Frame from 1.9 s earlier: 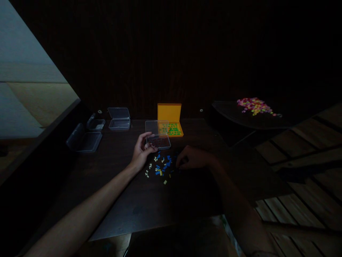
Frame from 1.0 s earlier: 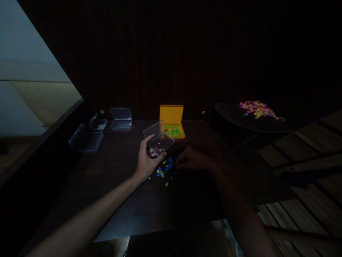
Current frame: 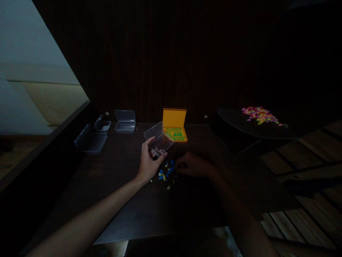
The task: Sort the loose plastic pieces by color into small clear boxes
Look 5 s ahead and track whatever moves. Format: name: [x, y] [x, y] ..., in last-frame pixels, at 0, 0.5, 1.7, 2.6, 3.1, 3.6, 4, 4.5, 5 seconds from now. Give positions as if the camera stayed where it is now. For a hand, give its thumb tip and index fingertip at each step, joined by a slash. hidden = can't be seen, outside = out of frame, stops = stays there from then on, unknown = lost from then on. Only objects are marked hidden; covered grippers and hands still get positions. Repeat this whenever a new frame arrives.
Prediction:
clear hinged plastic box: [160, 142] [167, 146] [170, 149] stops
left hand: [166, 153]/[155, 138] [171, 160]/[161, 141] [172, 163]/[166, 144] [174, 166]/[168, 146] [173, 165]/[168, 146] stops
right hand: [178, 172]/[175, 173] [180, 155]/[179, 156] [179, 150]/[176, 151] [181, 151]/[178, 152] [181, 153]/[177, 153] [182, 152]/[178, 153] [187, 167]/[184, 167] [184, 178]/[181, 176] [184, 175]/[183, 177]

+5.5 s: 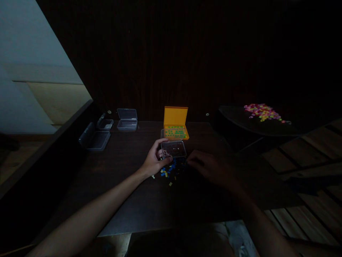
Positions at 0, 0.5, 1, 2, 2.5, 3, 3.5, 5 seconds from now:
clear hinged plastic box: [173, 146] [172, 146] [171, 147] [171, 146] [172, 147] [172, 146] [163, 137] [149, 129]
left hand: [174, 159]/[168, 142] [174, 160]/[168, 142] [174, 160]/[168, 142] [174, 160]/[169, 143] [174, 160]/[168, 143] [173, 160]/[168, 143] [165, 149]/[158, 135] [155, 140]/[146, 132]
right hand: [189, 162]/[189, 165] [179, 147]/[179, 148] [176, 149]/[173, 151] [177, 151]/[171, 150] [179, 151]/[174, 152] [181, 150]/[175, 152] [186, 152]/[184, 152] [181, 155]/[179, 154]

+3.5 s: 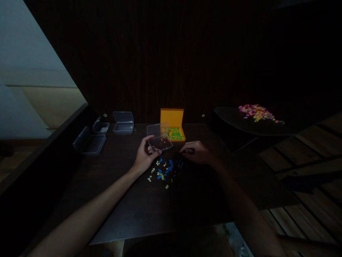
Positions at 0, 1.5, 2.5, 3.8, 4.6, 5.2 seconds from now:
clear hinged plastic box: [159, 139] [145, 132] [147, 127] stops
left hand: [162, 151]/[154, 138] [151, 143]/[142, 135] [155, 134]/[142, 125] [144, 147]/[141, 139] [146, 136]/[135, 124] [147, 135]/[139, 125]
right hand: [183, 154]/[180, 154] [178, 157]/[176, 156] [183, 151]/[180, 151] [182, 167]/[179, 166] [166, 137]/[164, 138] [153, 129]/[152, 130]

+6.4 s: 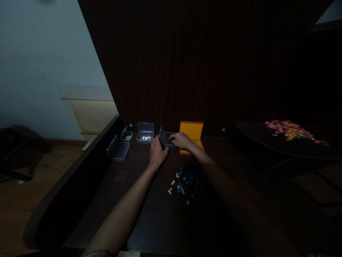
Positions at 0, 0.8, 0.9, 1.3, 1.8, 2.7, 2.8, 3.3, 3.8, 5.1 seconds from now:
clear hinged plastic box: [145, 134] [145, 134] [145, 134] [145, 134] [144, 137] [197, 163] [198, 164] [202, 166] [200, 168] [182, 151]
left hand: [166, 147]/[161, 136] [162, 146]/[158, 134] [159, 145]/[156, 135] [154, 143]/[152, 141] [153, 150]/[153, 145] [200, 183]/[206, 179] [201, 183]/[207, 179] [198, 178]/[193, 156] [198, 180]/[192, 151] [183, 164]/[172, 139]
right hand: [173, 141]/[169, 141] [179, 141]/[174, 138] [185, 143]/[179, 140] [211, 155]/[205, 153] [209, 159]/[204, 158] [208, 162]/[199, 157] [209, 160]/[199, 158] [211, 158]/[202, 161] [209, 159]/[198, 163] [203, 175]/[201, 171]

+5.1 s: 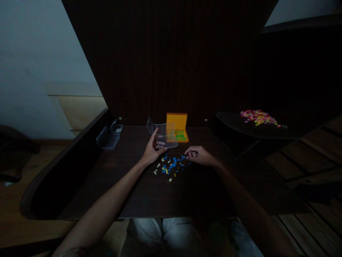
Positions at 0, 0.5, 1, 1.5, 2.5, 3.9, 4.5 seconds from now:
clear hinged plastic box: [166, 138] [169, 142] [169, 142] [171, 144] [170, 142] [172, 144] [173, 144]
left hand: [167, 149]/[158, 128] [168, 152]/[162, 131] [169, 152]/[162, 131] [171, 154]/[165, 132] [169, 152]/[162, 132] [172, 154]/[165, 134] [173, 155]/[167, 135]
right hand: [186, 158]/[185, 156] [184, 158]/[184, 159] [184, 150]/[182, 151] [174, 148]/[174, 148] [192, 167]/[190, 164] [178, 147]/[175, 143] [179, 146]/[176, 144]

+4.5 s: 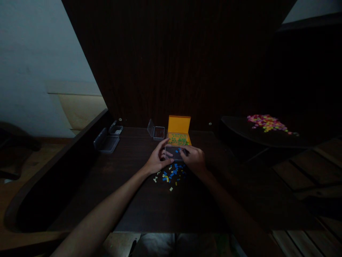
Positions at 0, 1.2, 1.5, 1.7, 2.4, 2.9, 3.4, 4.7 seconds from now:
clear hinged plastic box: [175, 149] [175, 150] [173, 147] [173, 147] [176, 150] [175, 150] [173, 147] [168, 145]
left hand: [174, 161]/[169, 139] [174, 160]/[168, 139] [173, 158]/[166, 138] [172, 158]/[165, 138] [176, 162]/[170, 141] [175, 160]/[169, 140] [172, 158]/[166, 138] [170, 156]/[162, 137]
right hand: [181, 151]/[178, 149] [184, 152]/[180, 151] [188, 158]/[186, 159] [187, 162]/[186, 163] [182, 155]/[181, 157] [186, 157]/[185, 158] [185, 165]/[184, 167] [171, 147]/[169, 148]

